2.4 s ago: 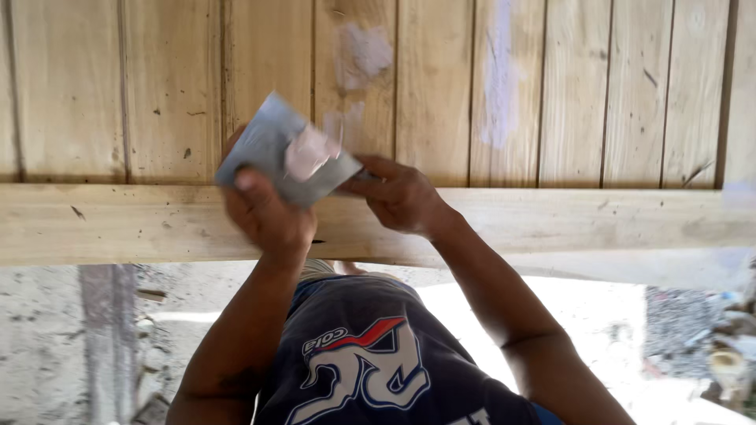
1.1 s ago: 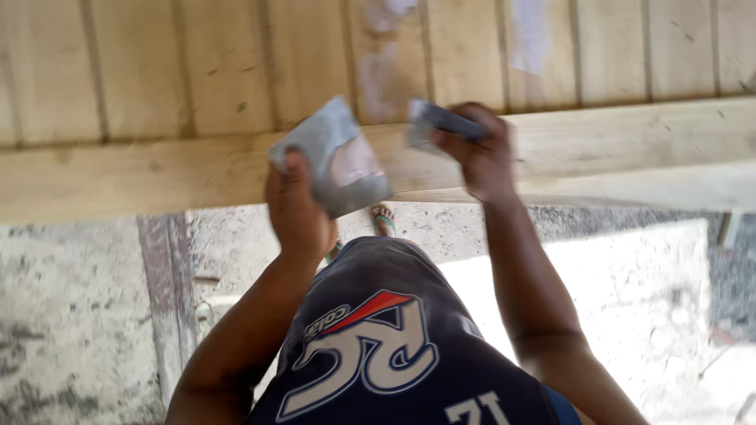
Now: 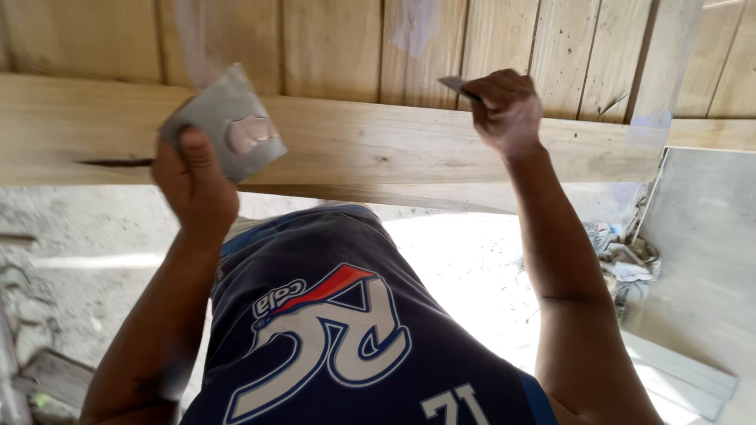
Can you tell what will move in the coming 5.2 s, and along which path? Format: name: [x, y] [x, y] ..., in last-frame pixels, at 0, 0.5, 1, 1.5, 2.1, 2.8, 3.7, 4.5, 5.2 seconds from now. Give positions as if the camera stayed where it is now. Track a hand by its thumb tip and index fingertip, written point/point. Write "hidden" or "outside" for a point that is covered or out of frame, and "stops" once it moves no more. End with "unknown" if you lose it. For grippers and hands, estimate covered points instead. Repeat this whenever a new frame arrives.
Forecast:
square metal putty scraper with pink filler: [224, 126] [229, 186] [233, 214] [290, 205] [421, 118] [424, 90] [417, 54] [227, 240] [214, 226]
plain metal putty scraper: [461, 87] [443, 94] [457, 21] outside [454, 132] [486, 52] [497, 59] outside outside
left hand: [194, 141]/[208, 117] [201, 203]/[209, 187] [209, 236]/[220, 224] [255, 209]/[261, 192] [395, 102]/[405, 86] [399, 97]/[400, 76] [395, 30]/[400, 14] [194, 258]/[204, 242] [186, 245]/[196, 227]
right hand: [469, 86]/[458, 91] [450, 90]/[454, 92] [460, 21]/outside outside [456, 86]/[435, 65] [497, 71]/[488, 59] [479, 84]/[483, 83] outside outside

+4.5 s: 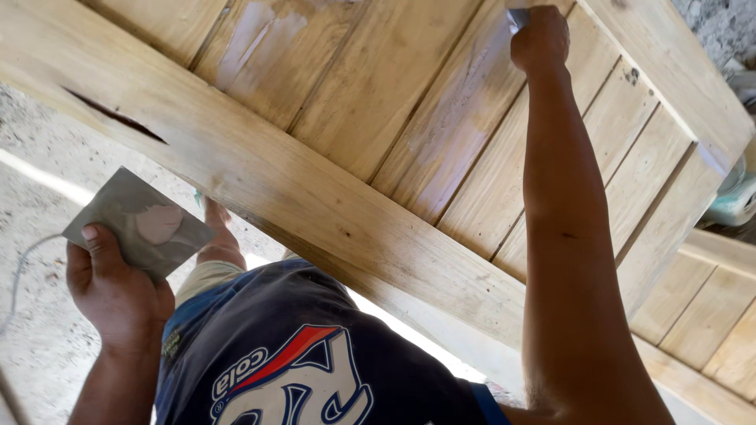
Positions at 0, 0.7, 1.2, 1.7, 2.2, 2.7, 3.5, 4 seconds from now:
square metal putty scraper with pink filler: [138, 223] [133, 204] [138, 198] [242, 158] [206, 192] outside outside outside
plain metal putty scraper: [517, 20] [524, 32] [472, 67] [361, 162] [355, 191] [180, 211] [84, 241] outside
left hand: [87, 223]/[113, 212] [86, 207]/[115, 195] [96, 205]/[123, 196] [211, 171]/[211, 140] [137, 148]/[191, 121] outside outside outside
right hand: [533, 31]/[523, 14] [533, 39]/[525, 37] [485, 73]/[473, 68] [379, 184]/[380, 155] [371, 144]/[332, 97] [194, 145]/[195, 87] [74, 222]/[51, 205] outside

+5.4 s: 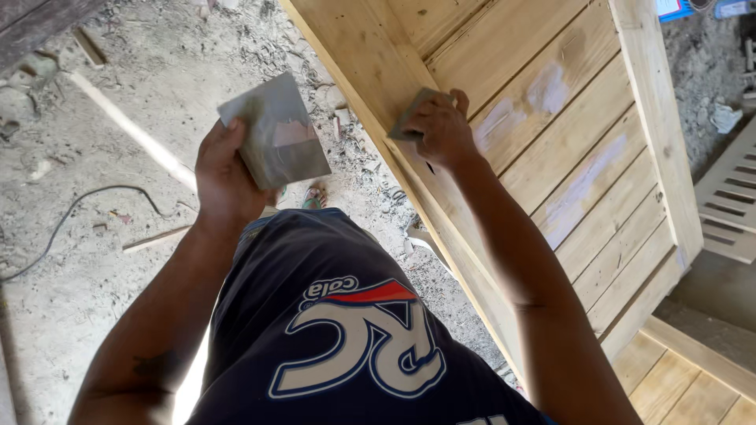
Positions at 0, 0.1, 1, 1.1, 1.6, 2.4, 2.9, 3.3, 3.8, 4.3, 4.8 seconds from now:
square metal putty scraper with pink filler: [274, 131] [283, 148] [510, 177] [511, 172] [536, 204] [487, 159] [480, 147] [483, 64] [492, 72] [507, 62] [520, 51]
plain metal putty scraper: [419, 117] [429, 133] [504, 201] [477, 194] [564, 192] [499, 188] [587, 195] [521, 196] [591, 202] [601, 190] [538, 166]
left hand: [230, 117]/[260, 101] [237, 137]/[268, 119] [495, 177]/[497, 142] [487, 173]/[494, 142] [530, 186]/[532, 170] [471, 144]/[486, 125] [448, 139]/[456, 132] [446, 47]/[465, 38] [454, 27]/[481, 30] [470, 23]/[496, 22] [481, 24]/[509, 15]
right hand: [423, 137]/[410, 131] [430, 156]/[421, 153] [497, 210]/[496, 196] [494, 210]/[486, 196] [597, 167]/[538, 122] [517, 178]/[513, 151] [588, 216]/[606, 197] [534, 219]/[542, 200] [574, 216]/[604, 212] [593, 211]/[610, 197] [543, 185]/[553, 170]

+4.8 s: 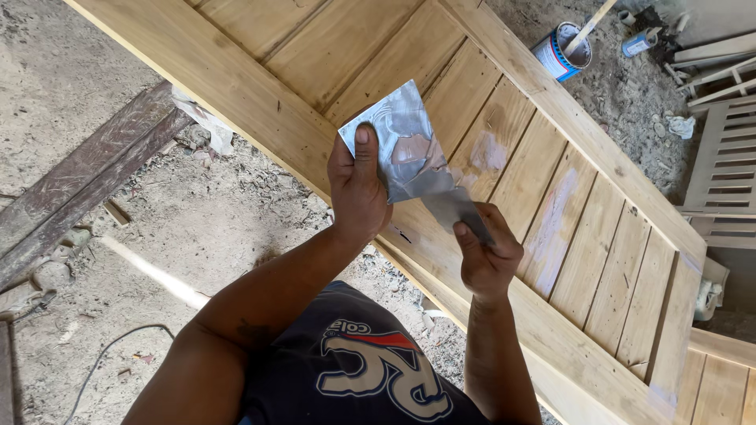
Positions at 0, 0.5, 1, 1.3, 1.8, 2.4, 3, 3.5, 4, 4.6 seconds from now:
square metal putty scraper with pink filler: [393, 142] [406, 146] [403, 150] [388, 182] [391, 209] [396, 211] [391, 214] [402, 161] [416, 132] [391, 179]
plain metal putty scraper: [455, 211] [444, 224] [455, 219] [511, 227] [445, 245] [447, 251] [442, 258] [447, 263] [404, 254] [447, 212]
left hand: [359, 134]/[379, 123] [368, 143]/[385, 123] [365, 142]/[383, 131] [374, 140]/[398, 158] [385, 160]/[396, 196] [394, 162]/[403, 197] [392, 167]/[399, 203] [366, 146]/[399, 144] [366, 170]/[387, 176] [352, 167]/[377, 146]
right hand: [464, 224]/[468, 211] [442, 227]/[446, 212] [447, 230]/[444, 215] [517, 230]/[523, 204] [453, 221]/[460, 198] [455, 226]/[457, 208] [444, 236]/[445, 218] [449, 245]/[455, 227] [415, 227]/[410, 224] [445, 227]/[456, 214]

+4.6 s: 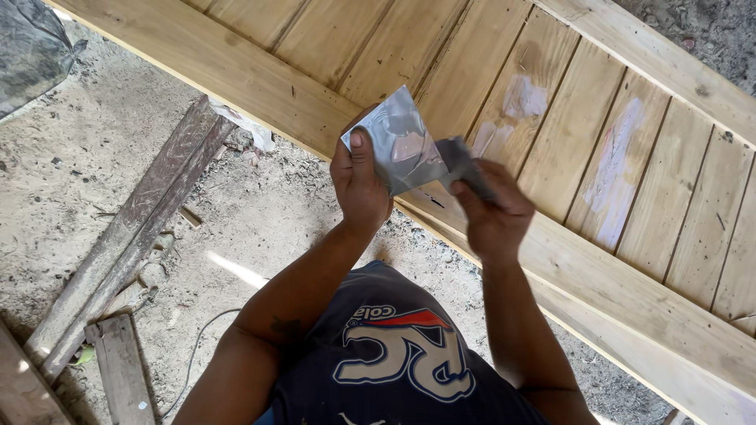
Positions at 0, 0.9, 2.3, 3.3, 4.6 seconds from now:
square metal putty scraper with pink filler: [395, 142] [426, 133] [235, 344] [269, 276] [346, 259]
plain metal putty scraper: [463, 169] [427, 200] [421, 161] [434, 152] [409, 187]
left hand: [352, 135]/[376, 110] [383, 171]/[412, 111] [203, 342]/[222, 342] [249, 287]/[260, 278] [320, 266]/[329, 248]
right hand: [464, 184]/[473, 169] [423, 216]/[416, 199] [426, 153]/[430, 146] [435, 136]/[422, 136] [421, 186]/[411, 184]

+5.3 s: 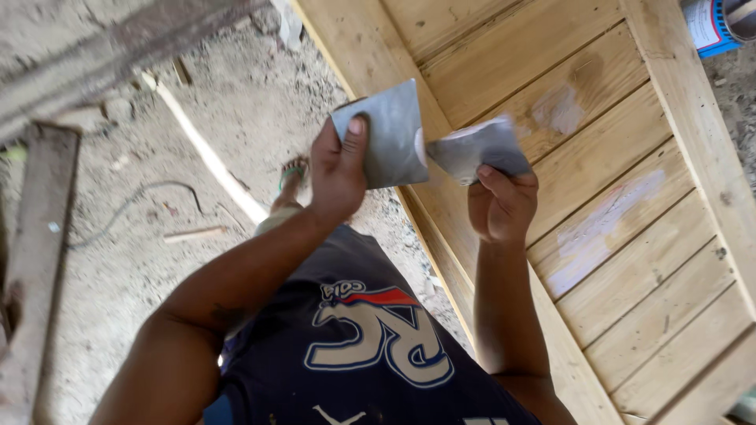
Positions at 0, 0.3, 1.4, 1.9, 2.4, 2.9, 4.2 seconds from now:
square metal putty scraper with pink filler: [383, 136] [403, 116] [256, 116] [261, 116] [304, 54] outside outside
plain metal putty scraper: [480, 151] [462, 160] [396, 128] [435, 167] [469, 239] [418, 156] outside
left hand: [353, 122]/[370, 112] [374, 113]/[390, 90] [239, 105]/[253, 95] [241, 101]/[251, 110] [285, 17]/[296, 20] outside outside
right hand: [480, 173]/[486, 158] [454, 178]/[455, 157] [411, 129]/[392, 125] [436, 191]/[421, 174] [476, 254]/[462, 235] [411, 152]/[422, 159] outside

